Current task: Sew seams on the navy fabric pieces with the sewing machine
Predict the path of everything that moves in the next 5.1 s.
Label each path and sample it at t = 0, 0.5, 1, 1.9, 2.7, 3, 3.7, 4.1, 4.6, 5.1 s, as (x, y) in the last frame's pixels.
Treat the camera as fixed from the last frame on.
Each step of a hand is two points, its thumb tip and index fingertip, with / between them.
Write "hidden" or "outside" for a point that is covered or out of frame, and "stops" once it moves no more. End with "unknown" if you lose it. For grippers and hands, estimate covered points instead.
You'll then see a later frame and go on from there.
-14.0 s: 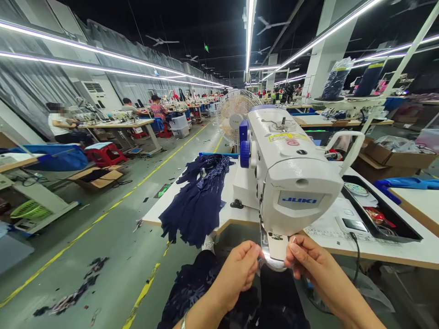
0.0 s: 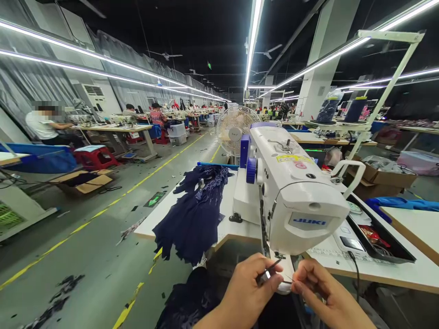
thin dark hex key: (272, 265) (268, 264) (271, 266) (264, 264) (260, 262) (259, 261) (263, 259) (266, 260) stops
sewing machine needle: (287, 282) (283, 281) (283, 277) (299, 261) (281, 256) (283, 255) hidden hidden hidden hidden
left hand: (284, 278)/(284, 275) (280, 272)/(277, 282) (284, 277)/(280, 288) (273, 268)/(275, 277) (266, 262)/(271, 264) (266, 258)/(271, 262) (266, 257)/(273, 268) (273, 259)/(279, 269) (274, 258)/(272, 278) (274, 257)/(271, 276)
right hand: (295, 278)/(299, 287) (292, 279)/(289, 275) (287, 276)/(283, 277) (303, 260)/(298, 263) (283, 257)/(284, 265) (287, 259)/(289, 263) (284, 256)/(286, 264) (286, 255)/(287, 264) (285, 252)/(285, 260) (285, 257)/(284, 261)

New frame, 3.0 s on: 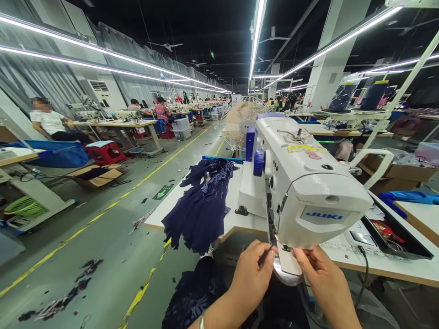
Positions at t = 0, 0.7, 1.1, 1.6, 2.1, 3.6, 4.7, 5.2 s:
thin dark hex key: (266, 253) (270, 251) (272, 252) (275, 254) stops
left hand: (273, 251)/(278, 254) (274, 250)/(280, 260) (281, 251)/(287, 261) (281, 251)/(279, 270) (281, 249)/(278, 268) (282, 251)/(287, 264) (282, 253)/(289, 248) (281, 254)/(289, 250)

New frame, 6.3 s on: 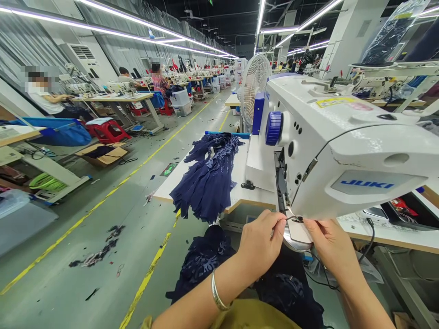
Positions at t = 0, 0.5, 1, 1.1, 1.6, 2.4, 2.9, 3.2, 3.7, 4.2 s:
right hand: (308, 220)/(303, 221) (307, 219)/(302, 221) (307, 218)/(301, 220) (306, 218)/(301, 221) (306, 218)/(299, 218) (306, 217)/(300, 220) (307, 216)/(298, 216) (305, 215)/(295, 212) (306, 216)/(297, 218) (304, 218)/(298, 220)

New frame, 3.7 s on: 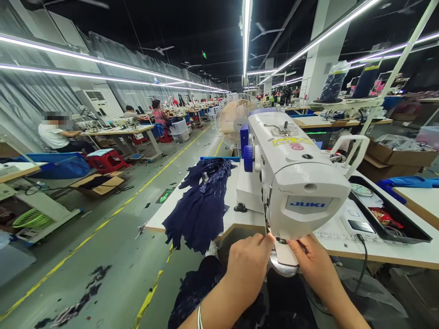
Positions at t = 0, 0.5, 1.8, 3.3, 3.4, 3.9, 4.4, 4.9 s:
left hand: (267, 245)/(271, 243) (263, 245)/(270, 247) (277, 243)/(274, 257) (269, 243)/(273, 252) (270, 243)/(273, 253) (270, 243)/(271, 254) (269, 241)/(270, 247) (267, 239)/(270, 240)
right hand: (289, 238)/(284, 240) (289, 240)/(286, 242) (289, 239)/(291, 246) (287, 240)/(287, 245) (287, 240)/(287, 244) (286, 239)/(286, 242) (286, 239)/(286, 244) (288, 240)/(285, 240)

